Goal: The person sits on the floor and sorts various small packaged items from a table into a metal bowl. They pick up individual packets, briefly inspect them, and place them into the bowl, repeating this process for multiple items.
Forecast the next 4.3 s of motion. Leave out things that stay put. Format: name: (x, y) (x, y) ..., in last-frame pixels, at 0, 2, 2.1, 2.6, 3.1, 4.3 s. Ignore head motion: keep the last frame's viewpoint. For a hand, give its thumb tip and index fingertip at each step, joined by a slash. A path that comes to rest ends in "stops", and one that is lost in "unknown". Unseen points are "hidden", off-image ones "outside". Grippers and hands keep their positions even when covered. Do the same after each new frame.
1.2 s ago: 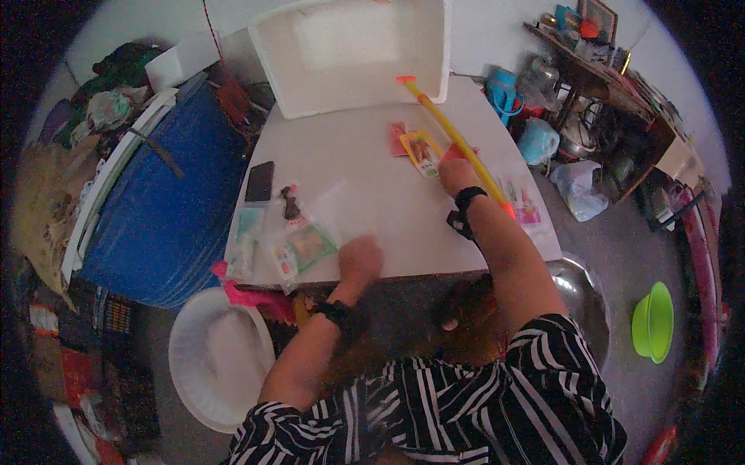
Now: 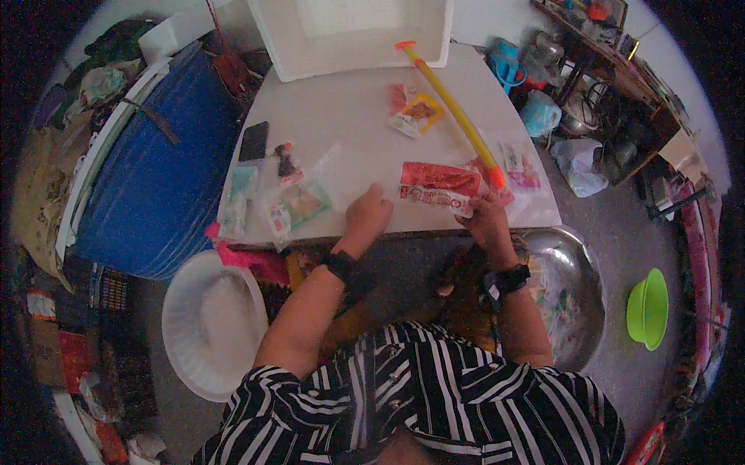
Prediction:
red snack packet: (439, 188) (403, 194) (402, 193) (378, 181) stops
red snack packet: (400, 99) (400, 99) (400, 99) (400, 99) (400, 99) (369, 125)
clear plastic bag: (343, 174) (369, 185) (367, 184) (372, 182) stops
yellow snack packet: (417, 115) (417, 115) (417, 115) (417, 115) (418, 115) (433, 130)
left hand: (385, 201)/(379, 195) (397, 208)/(394, 210) (399, 210)/(395, 211) (397, 215)/(396, 211) (400, 221)/(393, 219) (402, 219)/(399, 216)
right hand: (472, 199)/(468, 189) (427, 209)/(426, 207) (425, 207)/(426, 207) (421, 201)/(420, 198) (416, 123)/(419, 120) (387, 134)/(393, 131)

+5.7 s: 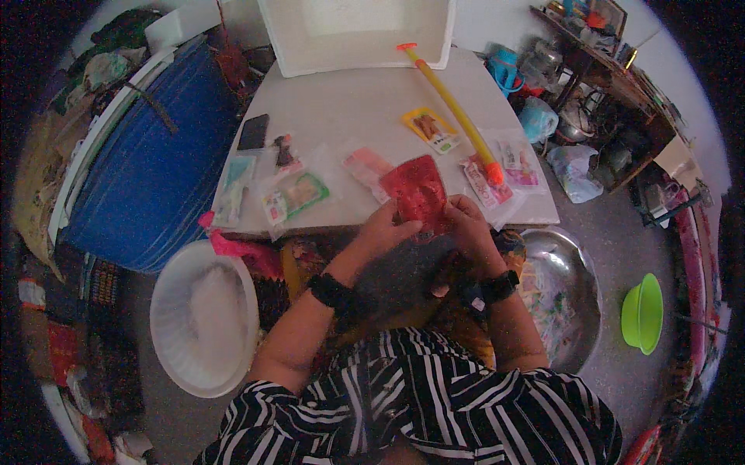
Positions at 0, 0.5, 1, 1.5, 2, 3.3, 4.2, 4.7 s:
red snack packet: (370, 171) (370, 171) (370, 171) (378, 173) (385, 181) (379, 182) (373, 188) (380, 190)
red snack packet: (417, 194) (440, 218) (436, 220) (444, 218) (430, 222) (375, 200) (366, 201) (368, 200)
clear plastic bag: (368, 174) (368, 174) (368, 174) (374, 179) (382, 186) (381, 196) (378, 202) (383, 204)
left hand: (415, 221)/(410, 202) (411, 223)/(413, 212) (409, 219)/(411, 211) (390, 210)/(384, 209) (409, 211)/(404, 207) (408, 230)/(403, 229) (350, 220)/(357, 210) (362, 213)/(372, 202)
right hand: (445, 206)/(440, 207) (468, 209)/(440, 204) (461, 222)/(448, 213) (471, 224)/(464, 215) (451, 213)/(437, 209) (414, 224)/(407, 223) (389, 222)/(386, 215) (407, 229)/(405, 223)

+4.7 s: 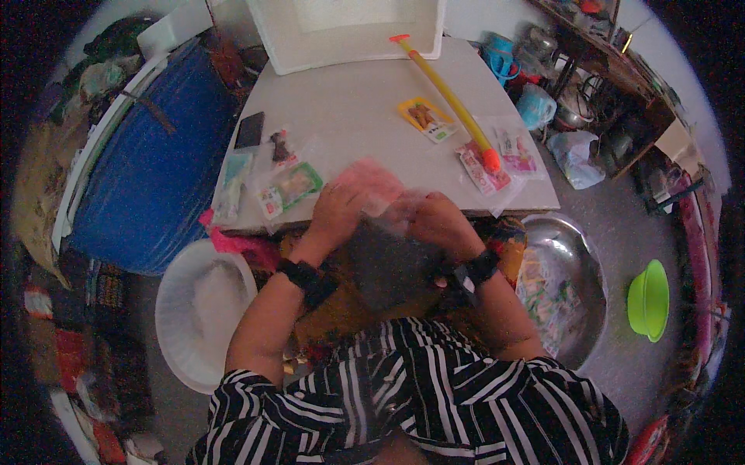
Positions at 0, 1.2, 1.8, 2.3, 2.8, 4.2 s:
red snack packet: (375, 181) (428, 241) (584, 274) (545, 305) (559, 272) (559, 272)
red snack packet: (364, 192) (378, 243) (569, 278) (534, 309) (559, 277) hidden
clear plastic bag: (378, 194) (423, 250) (588, 274) (553, 306) (561, 272) (561, 272)
left hand: (358, 204)/(367, 193) (348, 238)/(352, 233) (349, 261)/(350, 258) (345, 264)/(346, 261) (343, 265)/(344, 264) (219, 298)/(214, 303)
right hand: (403, 219)/(402, 213) (445, 234)/(432, 222) (592, 280)/(586, 273) (549, 313)/(547, 315) (536, 315)/(535, 317) (516, 233)/(521, 223)

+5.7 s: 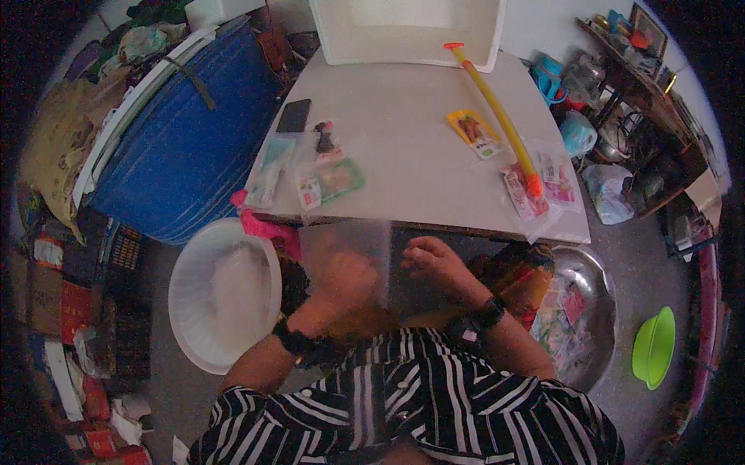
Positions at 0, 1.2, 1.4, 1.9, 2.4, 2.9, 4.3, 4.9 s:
yellow snack packet: (474, 133) (474, 133) (474, 133) (474, 133) (474, 133) (470, 126) (444, 177) (444, 200)
clear plastic bag: (347, 260) (387, 258) (399, 252) (403, 222) (375, 186) (369, 167) (356, 161) (385, 170)
left hand: (369, 280)/(363, 279) (406, 274)/(393, 265) (409, 256)/(399, 246) (400, 215)/(396, 214) (409, 188)/(410, 171) (411, 199)/(412, 187) (397, 188)/(391, 176) (417, 194)/(414, 187)
right hand: (416, 250)/(410, 248) (407, 262)/(398, 265) (412, 247)/(408, 247) (419, 210)/(416, 215) (421, 183)/(420, 183) (461, 137)/(465, 123) (439, 223)/(447, 202) (469, 223)/(484, 204)

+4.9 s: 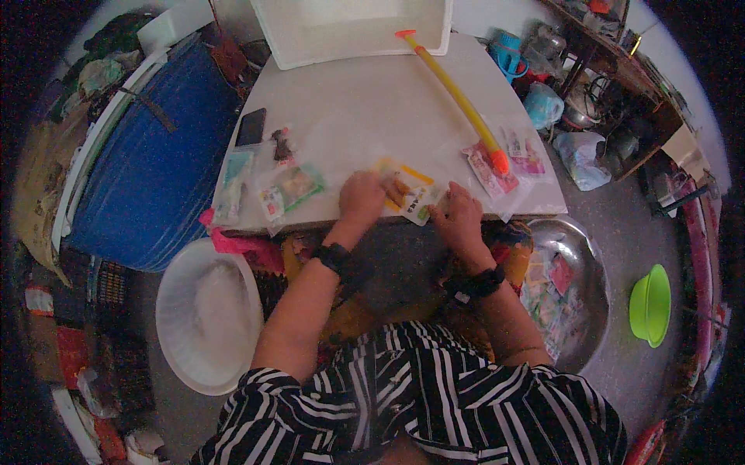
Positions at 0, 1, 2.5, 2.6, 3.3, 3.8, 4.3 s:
yellow snack packet: (406, 189) (441, 195) (401, 193) (399, 191) (370, 170) (365, 172) (322, 163)
clear plastic bag: (343, 169) (345, 163) (371, 173) (371, 173) (369, 170) (370, 175) (312, 154)
left hand: (379, 187)/(375, 180) (378, 190)/(377, 181) (405, 208)/(405, 201) (406, 208)/(405, 202) (410, 210)/(408, 202) (370, 217)/(371, 210) (265, 139)/(267, 133)
right hand: (436, 208)/(449, 187) (472, 204)/(468, 192) (435, 209)/(436, 206) (433, 207)/(435, 204) (405, 205)/(404, 202) (420, 221)/(419, 214) (423, 223)/(421, 218)

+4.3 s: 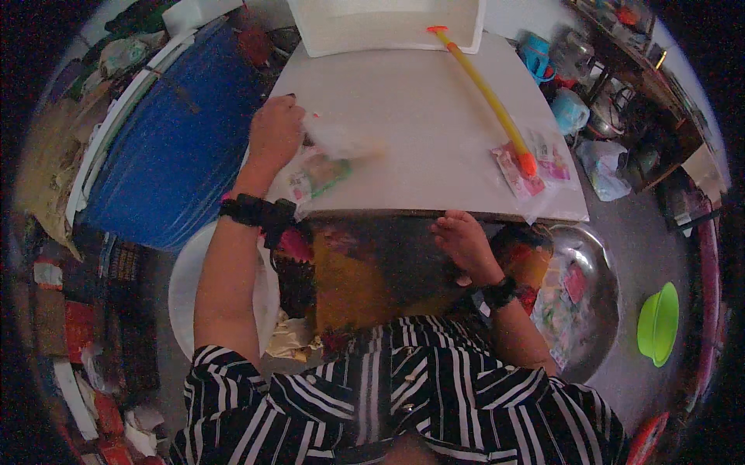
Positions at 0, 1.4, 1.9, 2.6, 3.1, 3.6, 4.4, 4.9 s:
yellow snack packet: (355, 151) (320, 163) stops
clear plastic bag: (343, 142) (311, 163) stops
beige paper tissue: hidden hidden hidden hidden hidden (324, 324) (343, 277) (353, 259)
left hand: (298, 122)/(300, 117) (312, 327)/(308, 313) (300, 320)/(300, 317) (304, 326)/(300, 315) (309, 312)/(305, 305) (318, 299)/(312, 288) (299, 276)/(296, 272) (313, 262)/(304, 243)
right hand: (450, 219)/(449, 214) (455, 246)/(453, 242) (384, 261)/(377, 256) (308, 326)/(300, 314) (301, 320)/(300, 308) (303, 315)/(302, 313) (336, 234)/(328, 222) (367, 219)/(361, 205)

